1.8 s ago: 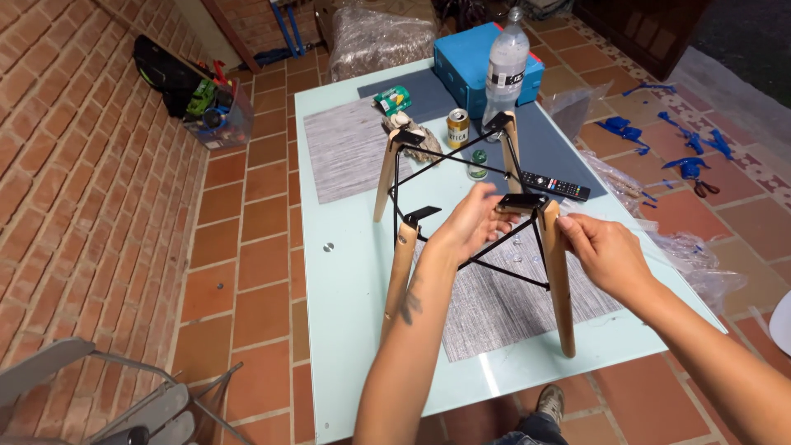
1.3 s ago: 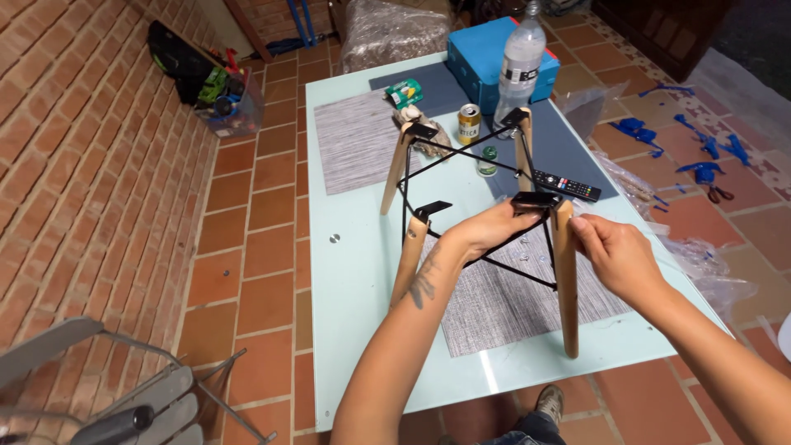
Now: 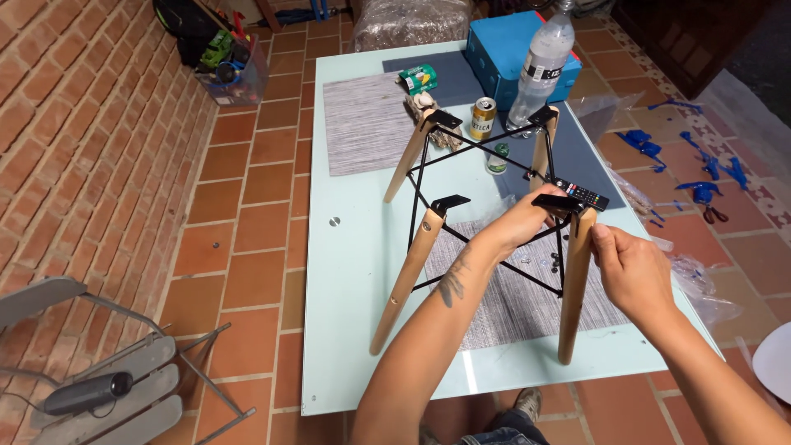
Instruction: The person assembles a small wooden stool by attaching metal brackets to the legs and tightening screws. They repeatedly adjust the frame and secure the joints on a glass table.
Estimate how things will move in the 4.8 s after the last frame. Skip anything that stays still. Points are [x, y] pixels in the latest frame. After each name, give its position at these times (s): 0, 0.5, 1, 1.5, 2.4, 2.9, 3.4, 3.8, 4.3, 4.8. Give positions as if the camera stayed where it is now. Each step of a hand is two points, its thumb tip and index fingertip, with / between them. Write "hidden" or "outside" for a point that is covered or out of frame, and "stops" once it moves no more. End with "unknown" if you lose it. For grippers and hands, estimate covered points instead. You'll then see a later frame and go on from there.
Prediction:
stool frame with wooden legs and black metal braces: [487, 210] [490, 209] [493, 210] [495, 212] [550, 159] [557, 154] [542, 163] [525, 171] [547, 154] [548, 151]
small metal Allen key: hidden hidden hidden [600, 220] [596, 246] stops
left hand: [557, 205]/[571, 206] [567, 205]/[572, 202] [569, 212]/[576, 196] [561, 215]/[565, 199] [584, 196]/[586, 183] [595, 183]/[591, 167] [590, 186]/[576, 149] [595, 209]/[580, 218] [617, 184]/[583, 177] [616, 185]/[593, 183]
right hand: [598, 227]/[604, 263] [603, 223]/[609, 259] [605, 223]/[605, 255] [601, 229]/[617, 255] [577, 205]/[592, 216] [583, 179]/[559, 180] [565, 175]/[550, 188] [536, 183]/[538, 204] [540, 196]/[555, 200] [543, 197]/[557, 199]

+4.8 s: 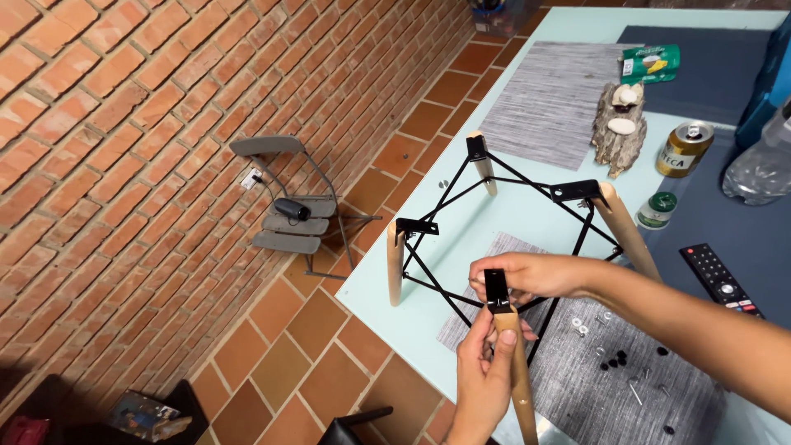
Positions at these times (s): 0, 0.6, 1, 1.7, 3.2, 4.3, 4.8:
stool frame with wooden legs and black metal braces: [504, 245] [492, 247] [492, 241] [462, 242] [466, 207] [470, 204] [469, 201]
small flat metal wrench: [476, 283] hidden hidden hidden hidden [433, 231] hidden
left hand: [512, 326]/[518, 308] [492, 336]/[478, 336] [491, 335]/[477, 342] [406, 321]/[401, 324] [391, 254]/[402, 255] [396, 250]/[408, 249] [396, 249]/[408, 249]
right hand: [483, 286]/[488, 297] [453, 304]/[478, 314] [454, 283]/[479, 294] [416, 275]/[413, 286] [426, 232]/[414, 242] [434, 203]/[436, 227] [435, 200]/[435, 227]

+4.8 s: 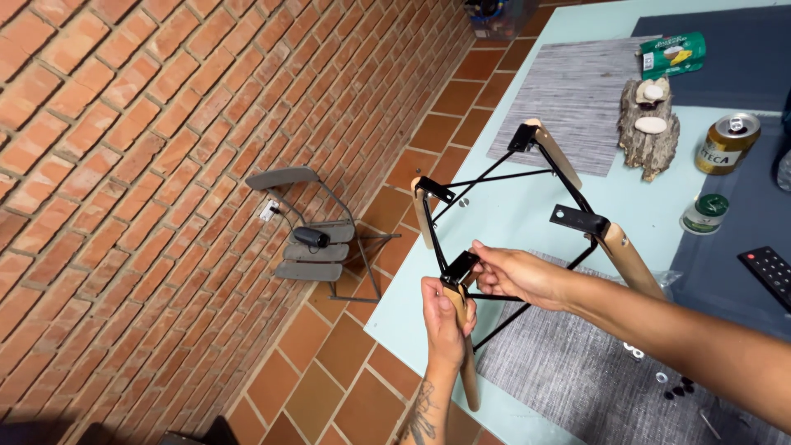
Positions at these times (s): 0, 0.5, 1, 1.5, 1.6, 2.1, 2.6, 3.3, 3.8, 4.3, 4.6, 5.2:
stool frame with wooden legs and black metal braces: [513, 237] [514, 241] [507, 236] [508, 228] [510, 226] [512, 227] [512, 211] [510, 209] [512, 215] [507, 218] [507, 220] [506, 227]
left hand: [439, 296]/[449, 293] [406, 277]/[417, 274] [443, 273]/[461, 273] [484, 275]/[483, 284] [484, 271]/[486, 280] [476, 263]/[480, 273] [470, 250]/[488, 251] [455, 237]/[455, 245] [452, 253]/[456, 256] [461, 246]/[476, 254] [457, 240]/[470, 248] [459, 248]/[467, 250]
right hand: [475, 239]/[477, 267] [469, 248]/[483, 265] [487, 219]/[469, 265] [491, 235]/[491, 263] [496, 234]/[494, 259] [496, 240]/[481, 248] [488, 248]/[479, 243] [477, 243]/[484, 265] [473, 252]/[469, 265] [473, 261]/[484, 270] [478, 255]/[482, 268] [481, 258]/[469, 249]

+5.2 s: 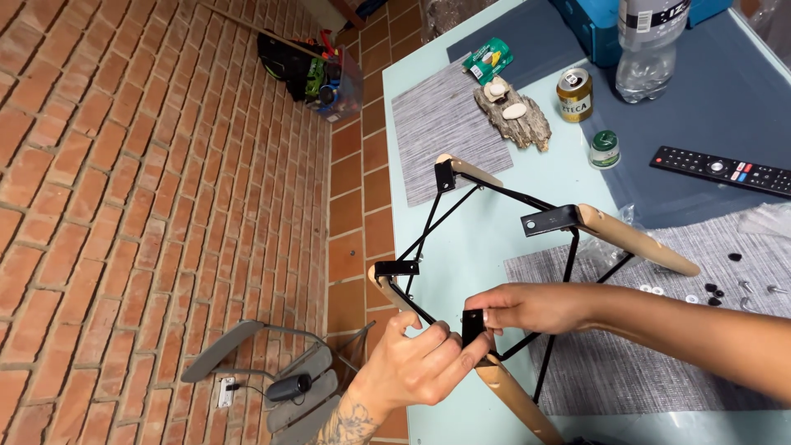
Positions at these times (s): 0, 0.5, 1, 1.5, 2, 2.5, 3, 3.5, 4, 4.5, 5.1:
stool frame with wooden legs and black metal braces: [491, 274] [491, 281] [494, 285] [489, 296] [481, 300] [478, 303] [487, 297] [490, 296] [495, 280] [498, 263] [484, 272]
left hand: [477, 338]/[485, 333] [467, 353]/[480, 345] [471, 357]/[484, 343] [450, 363]/[458, 338] [502, 394]/[488, 380] [505, 397]/[488, 380] [498, 363]/[471, 310] [458, 369]/[458, 326] [454, 366]/[452, 333] [477, 393]/[448, 360] [445, 425]/[412, 396]
right hand: [484, 316]/[463, 313] [485, 327]/[483, 339] [467, 298]/[454, 320] [448, 298]/[431, 333] [449, 332]/[472, 351] [422, 298]/[469, 327] [487, 241]/[482, 286] [454, 279]/[457, 322] [448, 300]/[464, 331] [447, 341]/[446, 324] [453, 301]/[453, 352]

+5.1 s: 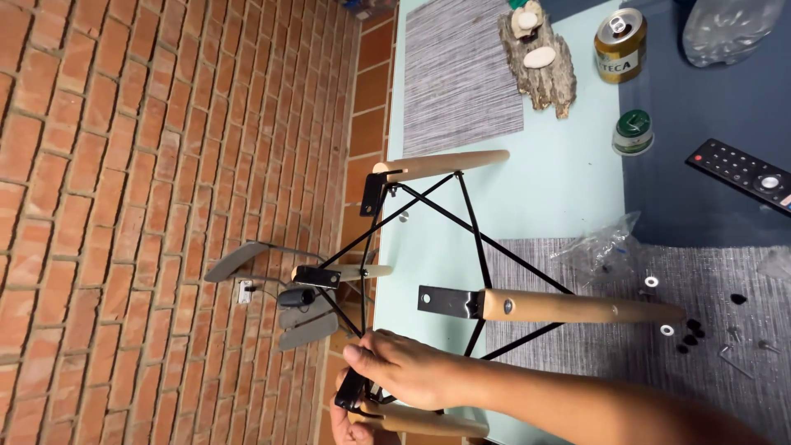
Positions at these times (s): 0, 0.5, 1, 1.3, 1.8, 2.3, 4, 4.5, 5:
stool frame with wooden legs and black metal braces: [426, 284] [436, 293] [431, 284] [429, 295] [423, 310] [429, 311] [446, 305] stops
left hand: [354, 420]/[343, 377] [393, 411]/[367, 364] [375, 432]/[367, 395] [375, 443]/[370, 407] outside/[364, 434] [350, 435]/[372, 423] outside outside outside
right hand: [346, 348]/[352, 381] [351, 345]/[350, 375] [371, 333]/[368, 332] [374, 332]/[379, 332] [362, 357]/[371, 339] [395, 359]/[397, 361] outside outside outside

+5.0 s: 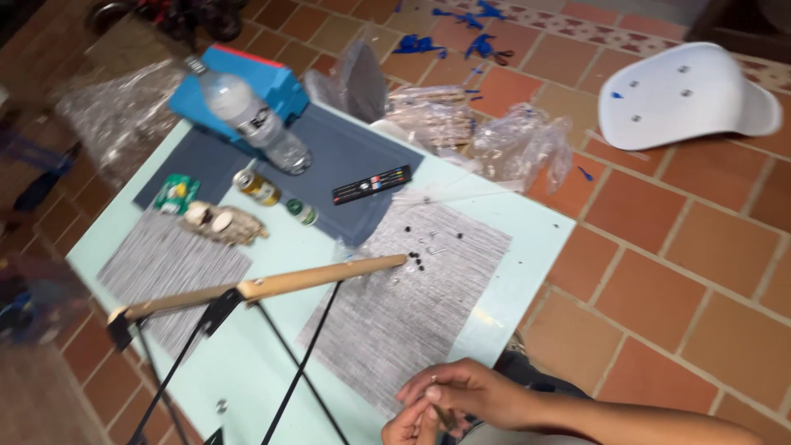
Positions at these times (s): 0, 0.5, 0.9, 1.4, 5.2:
stool frame with wooden legs and black metal braces: [241, 365] [241, 365] [241, 365] [261, 375] outside
small flat metal wrench: [445, 414] [430, 395] [385, 296] hidden hidden
left hand: [434, 406]/[439, 392] [416, 416]/[424, 411] outside outside outside
right hand: [424, 390]/[408, 403] [421, 370]/[420, 387] [381, 292]/[378, 302] [306, 298]/[279, 269] [183, 371]/[219, 348]

